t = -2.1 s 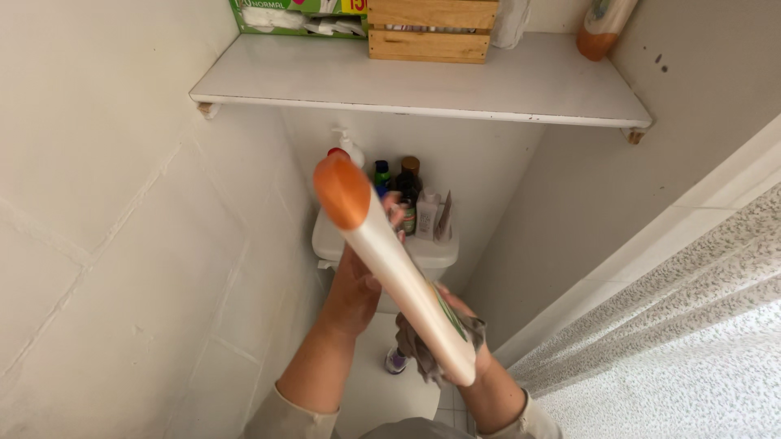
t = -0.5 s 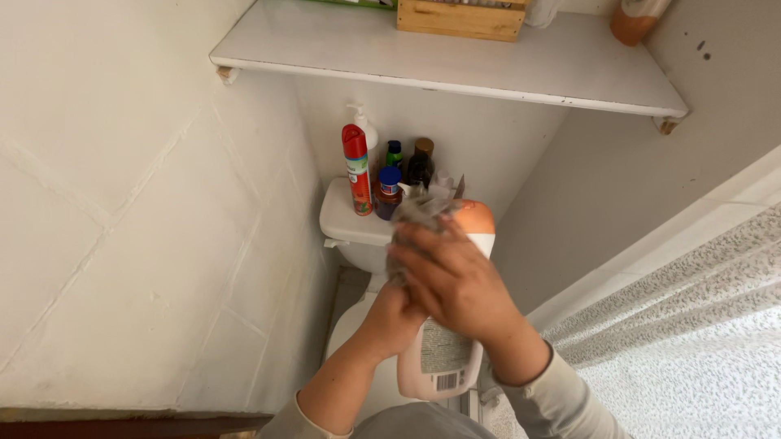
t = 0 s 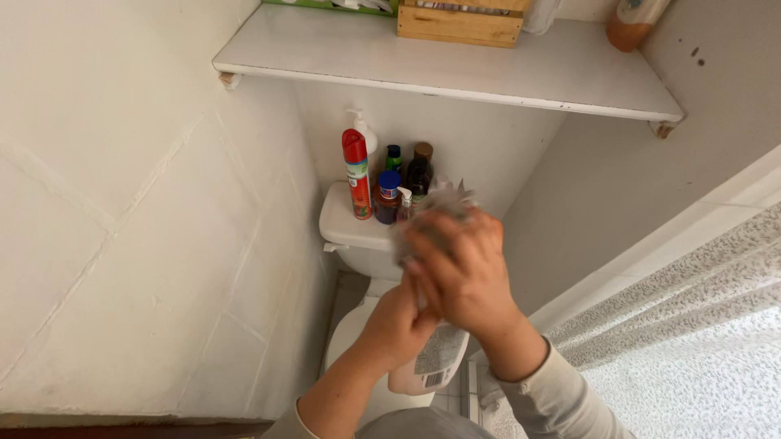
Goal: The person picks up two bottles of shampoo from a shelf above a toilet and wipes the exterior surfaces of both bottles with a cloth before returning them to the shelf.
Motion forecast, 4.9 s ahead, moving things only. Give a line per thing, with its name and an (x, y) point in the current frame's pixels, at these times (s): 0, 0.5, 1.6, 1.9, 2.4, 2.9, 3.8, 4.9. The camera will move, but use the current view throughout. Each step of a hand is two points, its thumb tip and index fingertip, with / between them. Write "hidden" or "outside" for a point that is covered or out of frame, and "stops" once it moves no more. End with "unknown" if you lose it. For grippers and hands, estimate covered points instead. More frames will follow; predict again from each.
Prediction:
white shampoo bottle with orange cap: (439, 311) (434, 288) (429, 296) (426, 285) (428, 300) (412, 279) (430, 304) (421, 303)
gray cleaning cloth: (433, 217) (501, 223) (459, 214) (485, 209) (427, 216) (459, 270) (475, 248) (430, 250)
left hand: (442, 305)/(433, 275) (430, 305)/(416, 261) (426, 293)/(403, 250) (430, 286)/(413, 247) (431, 299)/(420, 273) (405, 277)/(402, 250) (434, 307)/(418, 263) (417, 299)/(413, 266)
right hand: (412, 262)/(412, 230) (523, 198)/(505, 206) (426, 274)/(415, 241) (461, 259)/(469, 223) (425, 250)/(414, 233) (472, 279)/(466, 258) (467, 205)/(468, 206) (422, 262)/(421, 251)

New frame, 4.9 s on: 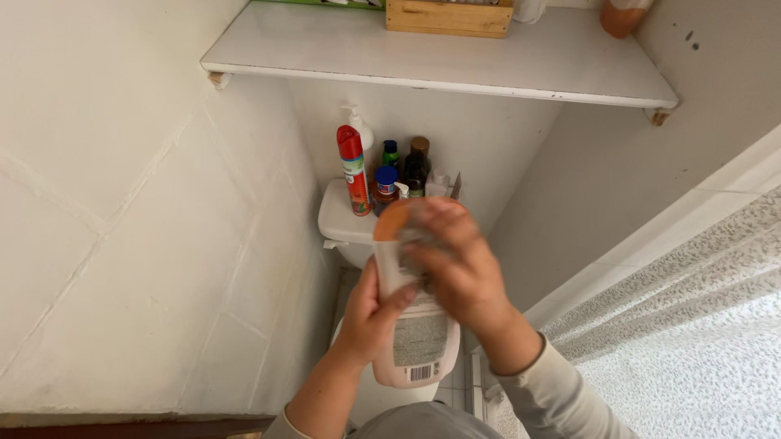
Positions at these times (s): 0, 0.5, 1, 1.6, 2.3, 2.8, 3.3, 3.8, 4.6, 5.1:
white shampoo bottle with orange cap: (416, 296) (418, 291) (428, 314) (412, 284) (415, 298) (396, 283) (425, 298) (417, 283) (427, 301) (418, 282)
gray cleaning cloth: (421, 244) (494, 240) (413, 238) (451, 267) (385, 247) (410, 260) (423, 234) (460, 235) (416, 234) (455, 252)
left hand: (412, 292)/(408, 259) (418, 286)/(409, 253) (426, 311)/(419, 273) (409, 284)/(403, 256) (404, 302)/(405, 293) (385, 281)/(385, 256) (417, 294)/(403, 250) (414, 287)/(399, 248) (428, 304)/(417, 278) (422, 288)/(401, 243)
right hand: (414, 256)/(411, 245) (487, 256)/(500, 224) (402, 252)/(407, 233) (431, 294)/(453, 261) (394, 293)/(376, 274) (425, 293)/(423, 274) (403, 266)/(393, 234) (464, 199)/(448, 194) (377, 280)/(366, 256) (478, 207)/(468, 185)

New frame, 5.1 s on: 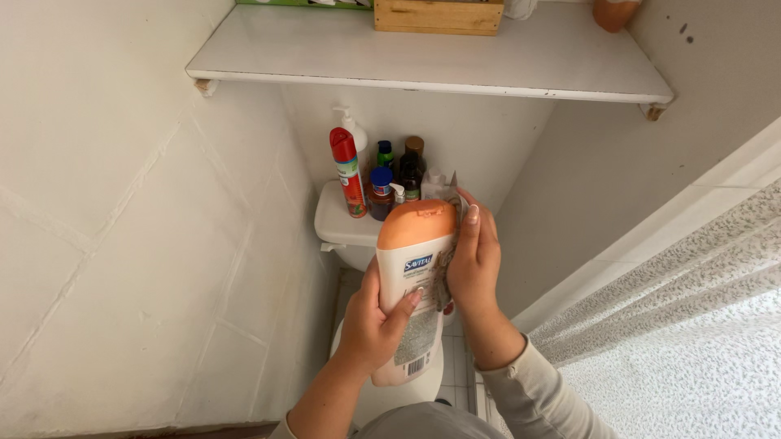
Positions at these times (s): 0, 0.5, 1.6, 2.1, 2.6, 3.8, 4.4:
white shampoo bottle with orange cap: (412, 290) (411, 284) (397, 269) (372, 253) (372, 267) (352, 259) (375, 259)
gray cleaning cloth: (449, 259) (447, 214) (407, 251) (393, 245) (412, 273) (428, 247) (427, 261)
left hand: (417, 296)/(395, 250) (417, 298)/(393, 249) (359, 276)/(398, 255) (361, 284)/(374, 239) (367, 275)/(367, 229) (361, 286)/(352, 223) (382, 297)/(372, 232)
right hand: (471, 213)/(461, 190) (450, 213)/(436, 200) (380, 307)/(404, 253) (392, 303)/(402, 255) (412, 258)/(406, 235) (441, 255)/(429, 243) (435, 244)/(424, 223)

